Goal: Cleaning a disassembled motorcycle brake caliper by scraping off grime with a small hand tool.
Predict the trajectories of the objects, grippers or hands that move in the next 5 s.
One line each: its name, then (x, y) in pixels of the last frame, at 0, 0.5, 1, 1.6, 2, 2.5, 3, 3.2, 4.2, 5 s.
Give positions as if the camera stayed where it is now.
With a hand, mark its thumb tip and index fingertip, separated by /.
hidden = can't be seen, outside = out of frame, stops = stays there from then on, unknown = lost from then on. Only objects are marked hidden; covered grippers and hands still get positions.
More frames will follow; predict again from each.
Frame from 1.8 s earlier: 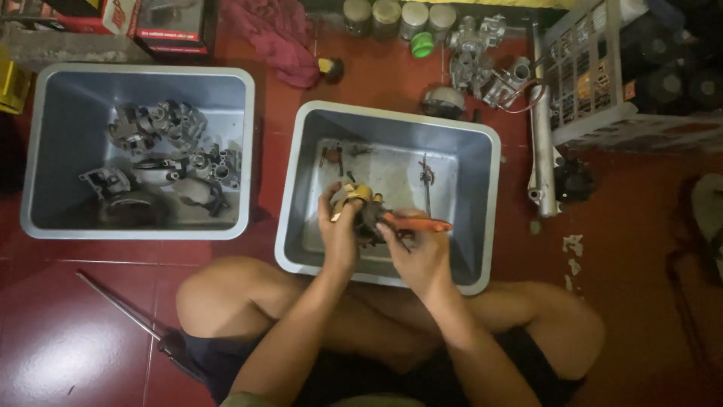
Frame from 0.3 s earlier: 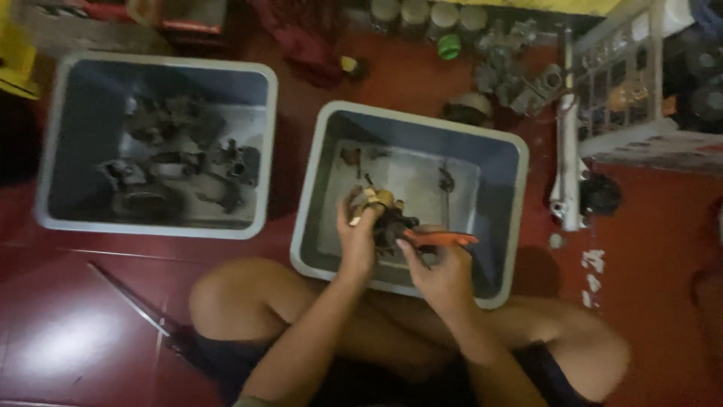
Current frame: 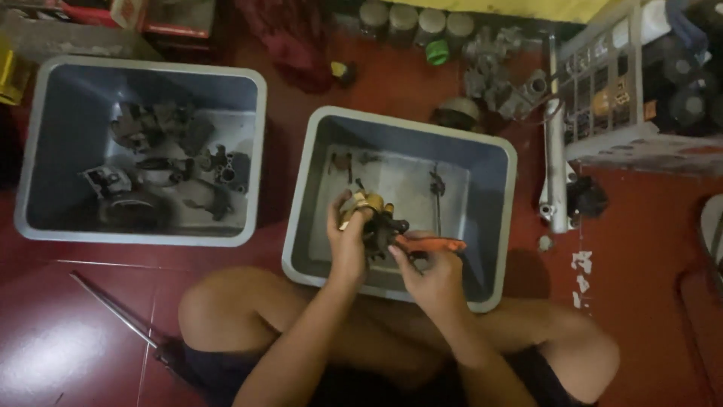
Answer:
gold and black brake caliper: (371, 220) (371, 222) (372, 226) (373, 223) (366, 220) (373, 225) (375, 222) (372, 219) (382, 225) (393, 239)
orange-handled brush: (425, 243) (429, 242) (434, 240) (413, 246) (414, 249) (417, 229) (424, 241) (426, 220) (432, 239) (451, 219)
left hand: (370, 209)/(349, 191) (372, 209)/(352, 191) (372, 214)/(350, 196) (378, 216)/(357, 192) (371, 213)/(343, 192) (380, 220)/(352, 197) (384, 218)/(353, 190) (381, 213)/(349, 190) (376, 181)/(388, 183) (384, 210)/(385, 206)
right hand: (390, 246)/(403, 238) (395, 242)/(408, 233) (392, 242)/(410, 233) (384, 245)/(393, 240) (383, 249)/(392, 249) (388, 235)/(399, 231) (391, 236)/(397, 237) (392, 229)/(402, 228) (400, 244)/(412, 243) (416, 239)/(427, 228)

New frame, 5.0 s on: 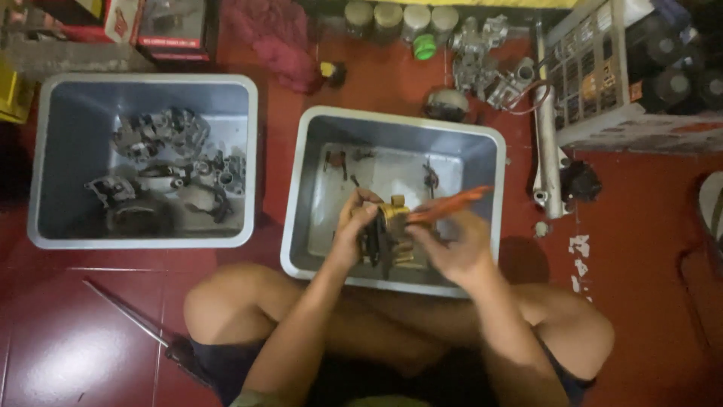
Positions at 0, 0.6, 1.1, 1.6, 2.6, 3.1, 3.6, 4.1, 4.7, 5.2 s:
gold and black brake caliper: (386, 231) (370, 223) (371, 231) (373, 237) (369, 246) (358, 242) (357, 240) (356, 238) (348, 232) (352, 232)
orange-handled brush: (439, 208) (416, 234) (452, 227) (439, 213) (436, 229) (452, 221) (428, 232) (443, 207) (447, 212) (432, 223)
left hand: (375, 203)/(378, 200) (357, 179)/(375, 196) (356, 190)/(387, 206) (364, 197)/(390, 211) (359, 200)/(388, 203) (352, 206)/(383, 201) (345, 209)/(377, 196) (340, 220)/(374, 198) (346, 274)/(369, 197) (348, 209)/(376, 198)
right hand: (406, 229)/(416, 218) (387, 238)/(396, 235) (400, 233)/(405, 231) (405, 213)/(414, 208) (399, 233)/(409, 227) (407, 229)/(416, 228) (393, 252)/(403, 245) (397, 219)/(406, 214) (401, 228)/(410, 217) (388, 228)/(398, 217)

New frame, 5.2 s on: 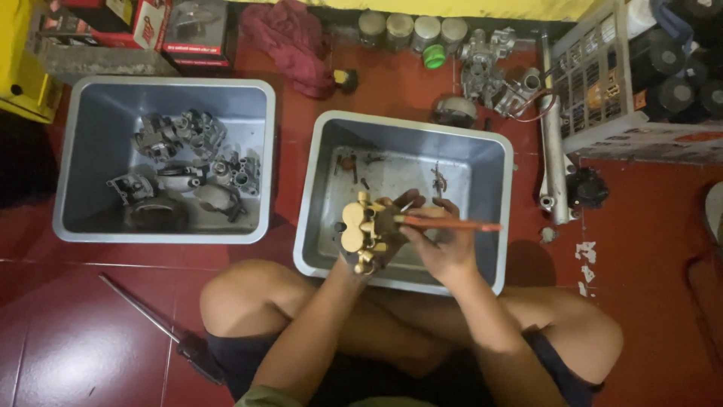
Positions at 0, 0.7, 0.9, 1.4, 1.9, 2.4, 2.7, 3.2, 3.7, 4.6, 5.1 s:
gold and black brake caliper: (363, 232) (365, 231) (370, 229) (368, 233) (367, 238) (379, 225) (401, 217) (382, 212) (382, 224) (382, 214) (387, 223)
orange-handled brush: (442, 223) (444, 222) (446, 236) (459, 217) (442, 231) (456, 207) (449, 218) (452, 233) (434, 233) (429, 223) (429, 242)
left hand: (359, 209)/(387, 198) (363, 191)/(393, 190) (365, 188)/(396, 186) (366, 181)/(396, 180) (363, 183)/(391, 187) (364, 182)/(386, 193) (387, 188)/(366, 187) (363, 178)/(395, 185) (371, 187)/(396, 207) (365, 189)/(377, 178) (371, 193)/(391, 183)
right hand: (399, 228)/(409, 217) (405, 227)/(415, 223) (399, 237)/(409, 229) (417, 230)/(426, 220) (406, 244)/(414, 237) (417, 212)/(429, 208) (418, 217)/(424, 213) (409, 230)/(417, 225) (416, 218)/(418, 216) (415, 228)/(416, 227) (411, 239)/(413, 243)

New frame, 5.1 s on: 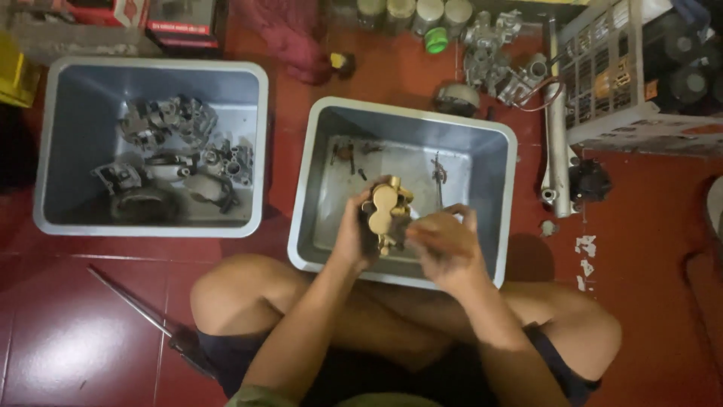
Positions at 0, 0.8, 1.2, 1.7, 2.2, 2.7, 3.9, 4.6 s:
gold and black brake caliper: (385, 215) (386, 219) (384, 220) (382, 226) (400, 240) (404, 239) (400, 229) (395, 227)
orange-handled brush: (429, 235) (454, 220) (457, 208) (441, 238) (487, 203) (450, 203) (455, 205) (479, 190)
left hand: (369, 184)/(390, 174) (373, 186)/(398, 173) (367, 182)/(403, 184) (368, 200)/(395, 174) (400, 257)/(407, 205) (408, 255)/(414, 207) (406, 237)/(399, 186) (382, 205)/(396, 183)
right hand: (410, 232)/(413, 236) (419, 219)/(424, 217) (432, 208)/(436, 206) (424, 220)/(428, 222) (441, 218)/(448, 209) (436, 213)/(439, 207) (432, 216)/(437, 203) (440, 209)/(445, 195)

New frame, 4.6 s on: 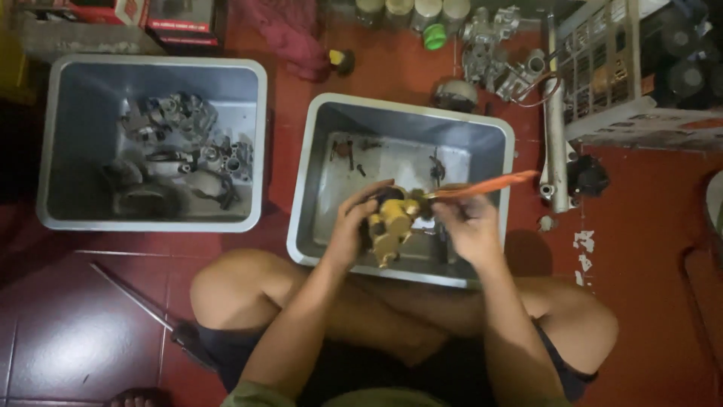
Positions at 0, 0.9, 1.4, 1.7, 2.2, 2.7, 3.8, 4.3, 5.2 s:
gold and black brake caliper: (391, 224) (384, 208) (384, 206) (384, 211) (372, 206) (366, 220) (380, 242) (383, 241) (388, 252)
orange-handled brush: (474, 188) (455, 201) (446, 229) (422, 228) (466, 229) (453, 235) (443, 225) (444, 216) (469, 204)
left hand: (378, 202)/(392, 181) (360, 180)/(374, 188) (375, 176)/(371, 174) (376, 176)/(386, 188) (353, 190)/(396, 186) (327, 161)/(373, 198) (356, 197)/(422, 222) (349, 205)/(406, 205) (365, 231)/(415, 220)
right hand: (436, 207)/(441, 193) (426, 209)/(415, 207) (395, 228)/(403, 219) (403, 239)/(406, 239) (408, 237)/(416, 228) (407, 240)/(409, 234) (410, 249)/(418, 250) (412, 246)/(425, 259) (434, 224)/(440, 248)

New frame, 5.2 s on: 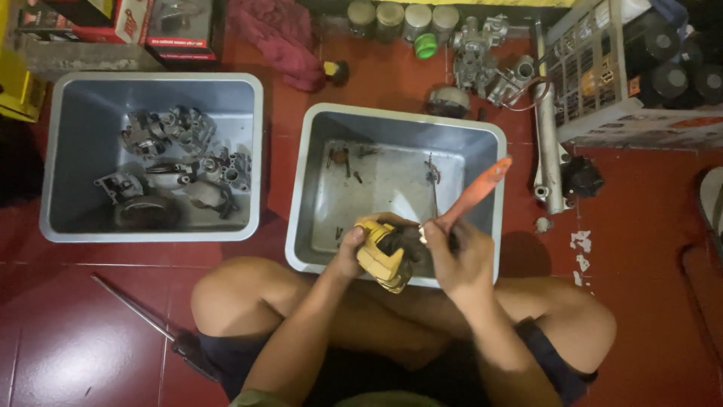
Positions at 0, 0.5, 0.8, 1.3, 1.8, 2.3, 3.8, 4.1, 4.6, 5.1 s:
gold and black brake caliper: (385, 253) (391, 239) (390, 241) (389, 248) (386, 247) (371, 226) (372, 221) (364, 234) (374, 240) (370, 232)
orange-handled brush: (463, 203) (489, 207) (455, 221) (479, 206) (478, 208) (473, 216) (474, 204) (447, 215) (436, 223) (431, 229)
left hand: (361, 232)/(411, 221) (387, 252)/(402, 201) (405, 267)/(401, 197) (415, 278)/(391, 204) (413, 286)/(375, 208) (329, 193)/(380, 190) (345, 179)/(377, 192) (333, 204)/(377, 207) (346, 218)/(382, 207) (343, 207)/(377, 195)
right hand: (429, 224)/(436, 247) (446, 228)/(447, 237) (418, 244)/(440, 258) (436, 228)/(461, 250) (437, 227)/(453, 244) (426, 226)/(426, 227) (432, 218)/(440, 223) (405, 236)/(415, 239) (406, 224)/(410, 222) (399, 233)/(405, 228)

